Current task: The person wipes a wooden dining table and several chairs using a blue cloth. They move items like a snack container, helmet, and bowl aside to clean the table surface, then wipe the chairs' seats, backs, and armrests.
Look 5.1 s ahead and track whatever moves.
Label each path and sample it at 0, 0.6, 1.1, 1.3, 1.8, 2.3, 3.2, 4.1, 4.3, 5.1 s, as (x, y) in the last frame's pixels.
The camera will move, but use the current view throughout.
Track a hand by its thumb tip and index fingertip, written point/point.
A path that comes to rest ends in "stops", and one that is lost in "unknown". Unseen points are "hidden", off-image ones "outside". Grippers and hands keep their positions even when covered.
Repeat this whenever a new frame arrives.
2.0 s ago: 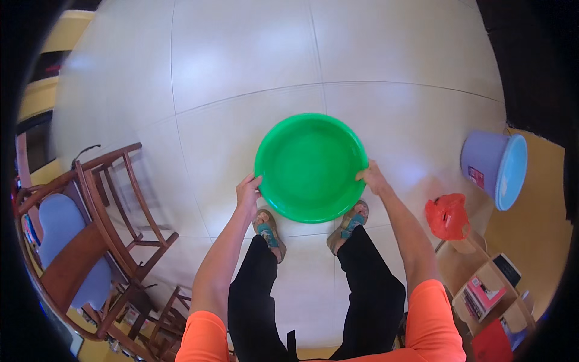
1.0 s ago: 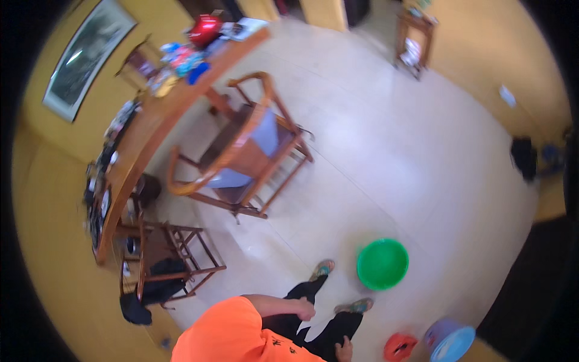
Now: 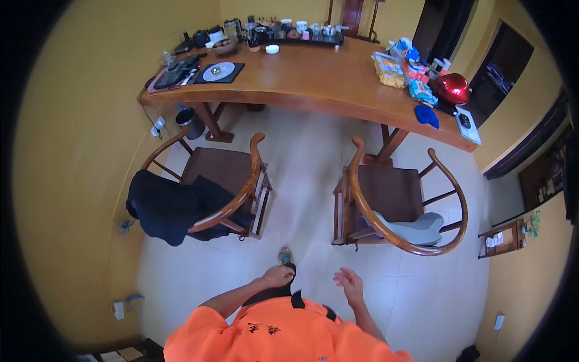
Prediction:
blue cloth: (426, 116) (426, 116) (426, 116) (426, 116) (395, 102) (386, 96) (388, 73) (437, 118) (443, 121) (410, 114)
clear plastic snack container: (389, 70) (389, 70) (389, 70) (389, 70) (389, 70) (387, 70) (338, 61) (384, 71) stops
left hand: (291, 277)/(292, 275) (287, 205)/(289, 206) (316, 122)/(322, 119) (327, 102)/(333, 99) (338, 91)/(343, 88) (372, 73)/(370, 73) (307, 64)/(309, 64) (363, 71)/(362, 69) (364, 71)/(364, 69) (347, 87)/(348, 87)
right hand: (339, 278)/(339, 270) (361, 159)/(359, 156) (407, 136)/(419, 137) (419, 129)/(434, 130) (388, 114)/(395, 109) (379, 104)/(384, 99) (382, 76)/(388, 71) (433, 124)/(439, 122) (440, 125)/(446, 124) (402, 123)/(410, 119)

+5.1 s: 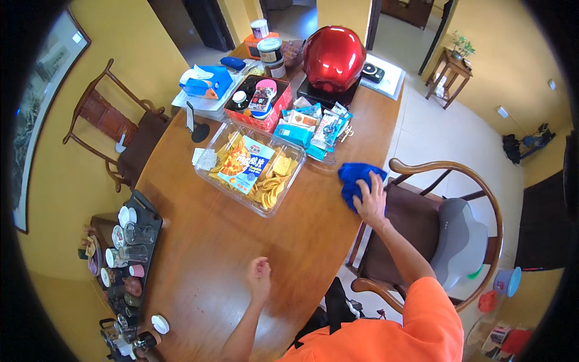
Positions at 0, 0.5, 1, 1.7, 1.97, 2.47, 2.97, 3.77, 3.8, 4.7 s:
blue cloth: (360, 184) (367, 101) (358, 102) (299, 87) (323, 44) (364, 47) (373, 149) (192, 275) (186, 270) (162, 283)
left hand: (267, 264)/(265, 259) (276, 267)/(277, 260) (278, 270)/(279, 261) (281, 271)/(281, 261) (281, 271)/(282, 262) (281, 271)/(283, 261) (283, 265)/(283, 257) (229, 345)/(223, 341) (226, 348)/(219, 345) (216, 346)/(207, 342)
right hand: (357, 197)/(360, 181) (366, 105)/(358, 93) (360, 97)/(353, 88) (302, 84)/(303, 73) (328, 62)/(321, 49) (361, 34)/(367, 32) (378, 158)/(376, 148) (211, 278)/(197, 273) (198, 270)/(186, 263) (170, 287)/(161, 278)

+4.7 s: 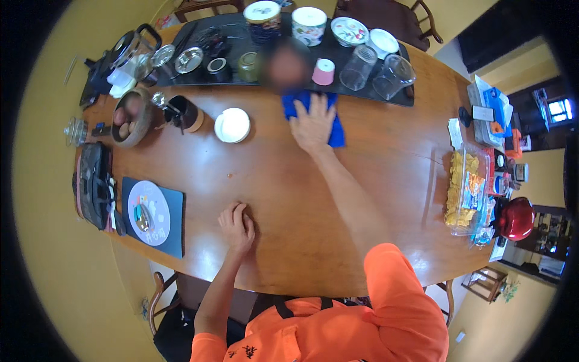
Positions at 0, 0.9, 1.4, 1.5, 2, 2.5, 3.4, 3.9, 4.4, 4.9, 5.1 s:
blue cloth: (313, 115) (415, 82) (435, 72) (437, 78) (398, 135) (290, 111) (325, 161) (197, 172) (413, 234) (421, 243) (401, 225)
white ceramic ashtray: (233, 125) (233, 125) (233, 125) (233, 125) (233, 125) (228, 133) (197, 243) (203, 254) (253, 159) (277, 122) (287, 138)
left hand: (245, 216)/(244, 205) (229, 224)/(227, 211) (226, 232)/(223, 220) (229, 229)/(225, 217) (249, 179)/(223, 163) (243, 147)/(216, 121) (219, 253)/(181, 233) (225, 267)/(186, 244) (264, 173)/(238, 143) (286, 139)/(264, 106) (293, 159)/(275, 117)
right hand: (293, 119)/(299, 102) (401, 80)/(404, 70) (426, 67)/(432, 63) (428, 73)/(434, 68) (390, 148)/(391, 133) (279, 123)/(277, 104) (315, 181)/(310, 160) (192, 195)/(184, 183) (400, 243)/(410, 228) (410, 246)/(421, 236) (390, 234)/(396, 220)

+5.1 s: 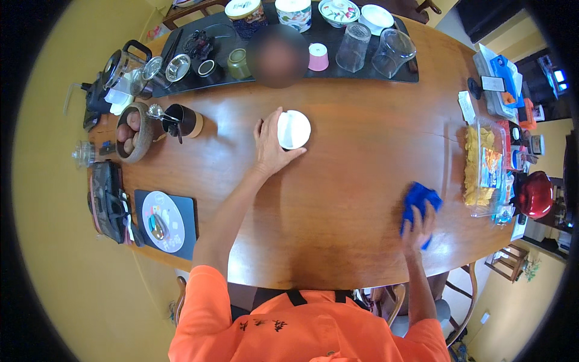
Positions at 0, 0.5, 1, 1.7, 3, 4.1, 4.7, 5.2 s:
blue cloth: (420, 211) (327, 129) (320, 127) (444, 243) (252, 189) (180, 144) (142, 149) (140, 164)
white ceramic ashtray: (292, 129) (290, 133) (292, 129) (290, 105) stops
stoneware bowl of clay teacups: (134, 132) (134, 132) (134, 132) (134, 132) (134, 132) (124, 147) (103, 216) (110, 219)
left hand: (302, 150)/(278, 109) (306, 149)/(280, 109) (307, 147)/(277, 108) (268, 152)/(249, 133) (193, 259)/(190, 254) (128, 171)/(129, 156) (108, 251)/(106, 233) (112, 255)/(112, 237)
right hand: (408, 221)/(414, 207) (306, 148)/(306, 139) (330, 123)/(325, 112) (436, 250)/(446, 237) (264, 202)/(244, 193) (179, 163)/(169, 148) (146, 166)/(137, 159) (141, 178)/(136, 174)

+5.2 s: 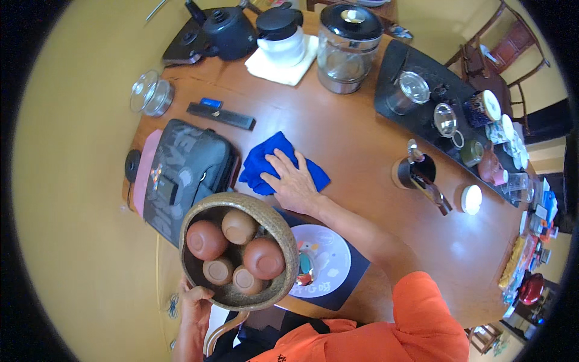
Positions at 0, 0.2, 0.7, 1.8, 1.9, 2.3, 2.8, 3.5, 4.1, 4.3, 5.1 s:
blue cloth: (280, 167) (335, 130) (369, 172) (419, 236) (418, 236) (358, 226) (394, 271) (300, 204) (439, 267) stops
stoneware bowl of clay teacups: (238, 251) (251, 237) (297, 167) (333, 136) stops
mouse pads with shiny mouse: (318, 262) (318, 262) (318, 262) (318, 262) (318, 262) (318, 262) (318, 262) (318, 262) (318, 262) (318, 262) (308, 255)
left hand: (209, 295)/(201, 259) (218, 280)/(210, 239) (259, 203)/(254, 169) (294, 171)/(280, 156) (277, 210)/(267, 193) (301, 276)/(278, 257) (310, 275)/(280, 250) (317, 276)/(289, 253) (284, 275)/(261, 262) (266, 264)/(244, 253) (255, 247)/(239, 242)
right hand: (275, 187)/(266, 176) (325, 148)/(324, 127) (352, 191)/(358, 166) (412, 255)/(416, 236) (413, 254)/(415, 236) (361, 241)/(353, 228) (393, 290)/(388, 280) (307, 221)/(288, 219) (432, 278)/(439, 264) (383, 253)/(390, 237) (361, 246)/(371, 229)

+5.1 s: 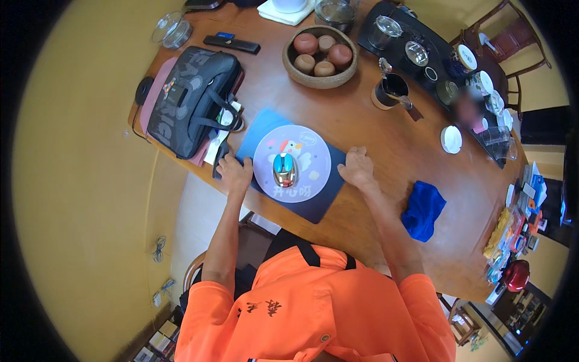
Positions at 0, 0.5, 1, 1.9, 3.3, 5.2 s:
blue cloth: (423, 210) (423, 210) (417, 212) (332, 160) (271, 138) (226, 107)
mouse pads with shiny mouse: (291, 165) (346, 167) (383, 164) (390, 164) stops
black laptop bag with pink folder and papers: (193, 102) (193, 102) (193, 102) (193, 102) (192, 102) (171, 99)
left hand: (244, 160)/(230, 157) (300, 162)/(285, 155) (326, 167)/(323, 153) (225, 154)/(229, 139) (213, 133)/(214, 125) (160, 89)/(165, 84)
right hand: (342, 166)/(353, 153) (400, 164)/(398, 160) (429, 204)/(435, 194) (347, 174)/(347, 145) (267, 158)/(259, 143) (203, 125)/(202, 111)

